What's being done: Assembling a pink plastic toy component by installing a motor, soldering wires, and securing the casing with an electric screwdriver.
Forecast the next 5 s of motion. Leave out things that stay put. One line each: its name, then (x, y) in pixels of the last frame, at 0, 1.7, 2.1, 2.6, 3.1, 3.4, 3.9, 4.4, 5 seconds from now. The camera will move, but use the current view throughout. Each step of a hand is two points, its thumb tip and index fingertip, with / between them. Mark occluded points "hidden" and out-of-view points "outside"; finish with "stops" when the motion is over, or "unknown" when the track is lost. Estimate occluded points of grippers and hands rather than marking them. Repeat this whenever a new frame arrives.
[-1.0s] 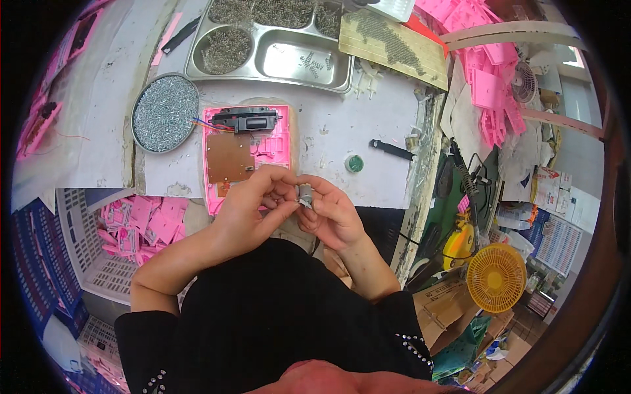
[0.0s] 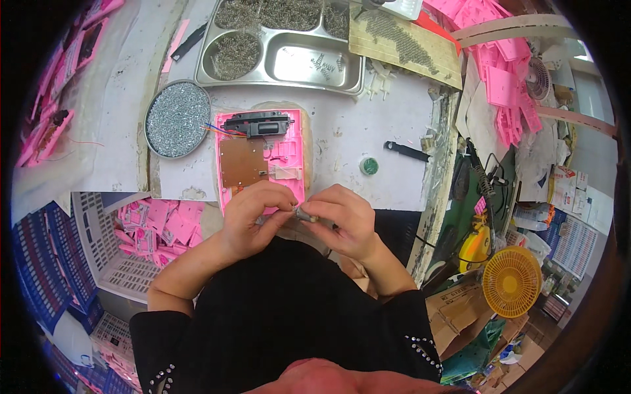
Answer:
small silver motor: (305, 213) (293, 150) (291, 150) (290, 149) hidden hidden hidden hidden hidden
thin colored wires: (219, 130) (234, 140) (232, 135) (257, 155) (253, 152) (255, 150) (260, 147) (246, 145) (248, 152)
left hand: (290, 214)/(288, 205) (229, 154)/(227, 143) (223, 147)/(222, 141) (258, 182)/(252, 179) (226, 142)/(221, 129) (253, 175)/(249, 164) (256, 158)/(254, 137) (240, 158)/(238, 149) (239, 163)/(237, 154)
right hand: (303, 220)/(305, 204) (294, 160)/(296, 143) (292, 159)/(294, 142) (294, 158)/(294, 142) (267, 154)/(261, 145) (261, 152)/(257, 144) (283, 153)/(278, 142) (280, 150)/(271, 135) (265, 151)/(266, 142)

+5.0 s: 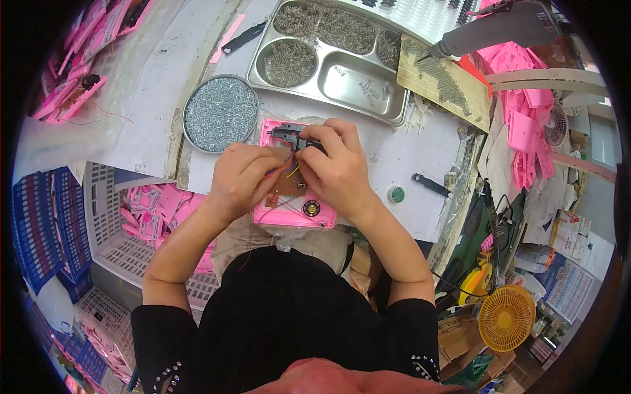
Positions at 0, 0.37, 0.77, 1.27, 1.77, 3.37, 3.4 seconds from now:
thin colored wires: (292, 163) (311, 157) (311, 153) (324, 163) (321, 162) hidden hidden
left hand: (276, 170)/(278, 161) (281, 176)/(285, 149) (311, 222)/(333, 204) (316, 160)/(319, 161) (312, 164)/(312, 163) (321, 172)/(320, 167) (321, 172)/(320, 167)
right hand: (305, 164)/(309, 155) (322, 168)/(325, 160) (331, 163)/(336, 156) (331, 168)/(336, 162) (325, 170)/(334, 163) (358, 227)/(376, 219) (358, 226)/(376, 218)

